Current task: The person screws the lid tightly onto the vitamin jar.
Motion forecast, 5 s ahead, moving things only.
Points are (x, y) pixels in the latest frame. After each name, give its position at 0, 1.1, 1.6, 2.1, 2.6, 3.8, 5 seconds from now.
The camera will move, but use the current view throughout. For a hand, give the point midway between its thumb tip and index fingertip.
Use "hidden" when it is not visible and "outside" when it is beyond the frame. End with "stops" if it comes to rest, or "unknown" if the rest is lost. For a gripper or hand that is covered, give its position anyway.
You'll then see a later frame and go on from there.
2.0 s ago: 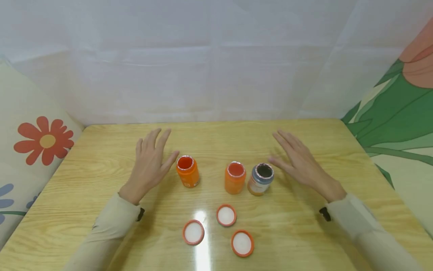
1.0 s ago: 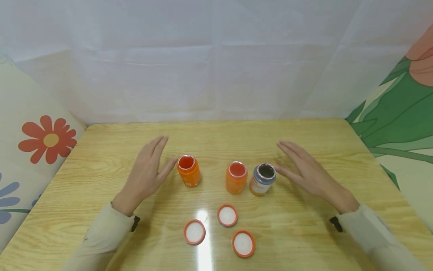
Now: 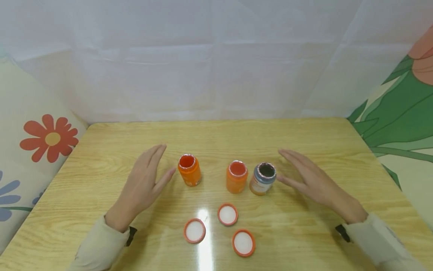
left hand: (169, 158) (180, 170) (191, 179) (204, 187) (213, 190) (229, 203) (232, 218)
right hand: (282, 165) (272, 175) (266, 177) (264, 178) stops

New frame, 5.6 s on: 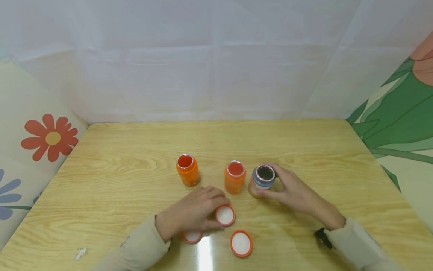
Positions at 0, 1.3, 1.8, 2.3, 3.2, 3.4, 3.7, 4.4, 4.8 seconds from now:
gray vitamin jar with white label: (261, 182) (266, 187) (267, 191) (268, 195) (271, 208) (271, 209) (270, 212) (270, 221) (268, 224)
gray lid with orange and white inside: (225, 215) (226, 209) (227, 210) (228, 212) (232, 216) (232, 216) (232, 216) (236, 217) (239, 220)
left hand: (228, 218) (229, 212) (229, 212) (229, 216) (235, 220) (236, 221) (238, 220) (241, 222) (245, 224)
right hand: (261, 181) (264, 188) (266, 193) (267, 196) (270, 211) (269, 212) (268, 215) (269, 225) (266, 230)

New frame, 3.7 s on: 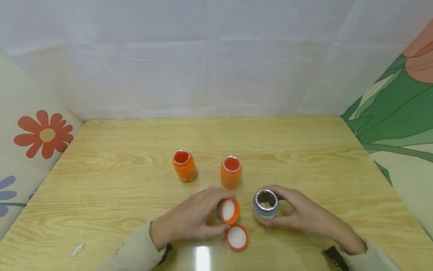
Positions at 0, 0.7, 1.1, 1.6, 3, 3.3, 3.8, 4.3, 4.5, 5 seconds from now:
gray vitamin jar with white label: (265, 207) (265, 215) (263, 219) (262, 220) stops
gray lid with orange and white inside: (228, 211) (232, 212) (235, 214) (239, 213) (250, 216) stops
left hand: (234, 214) (237, 217) (241, 219) (245, 217) (260, 222) (261, 222) (262, 222) (262, 223) (263, 223) (257, 225)
right hand: (263, 210) (264, 219) (262, 224) (258, 227) (252, 225) stops

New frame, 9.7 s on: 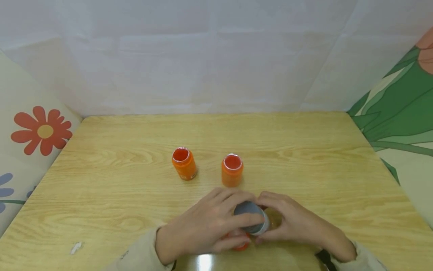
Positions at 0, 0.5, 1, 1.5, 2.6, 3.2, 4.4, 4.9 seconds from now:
left hand: (259, 232) (259, 228) (252, 228) (262, 227) (256, 230) (261, 223) (257, 227) (257, 221)

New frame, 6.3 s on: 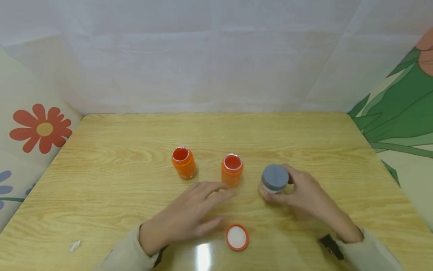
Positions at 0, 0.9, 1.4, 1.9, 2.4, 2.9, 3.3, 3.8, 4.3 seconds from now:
gray vitamin jar with white label: (271, 188) (281, 169) (284, 160) (287, 152) stops
gray lid with orange and white inside: (275, 177) (287, 159) (290, 150) (294, 143) stops
left hand: (231, 208) (215, 205) (208, 205) (202, 204) (198, 204) (196, 204) (195, 204) (193, 205) (192, 205)
right hand: (271, 185) (281, 167) (286, 158) (290, 151) (294, 148) (299, 156) (291, 165) (276, 168) (259, 170)

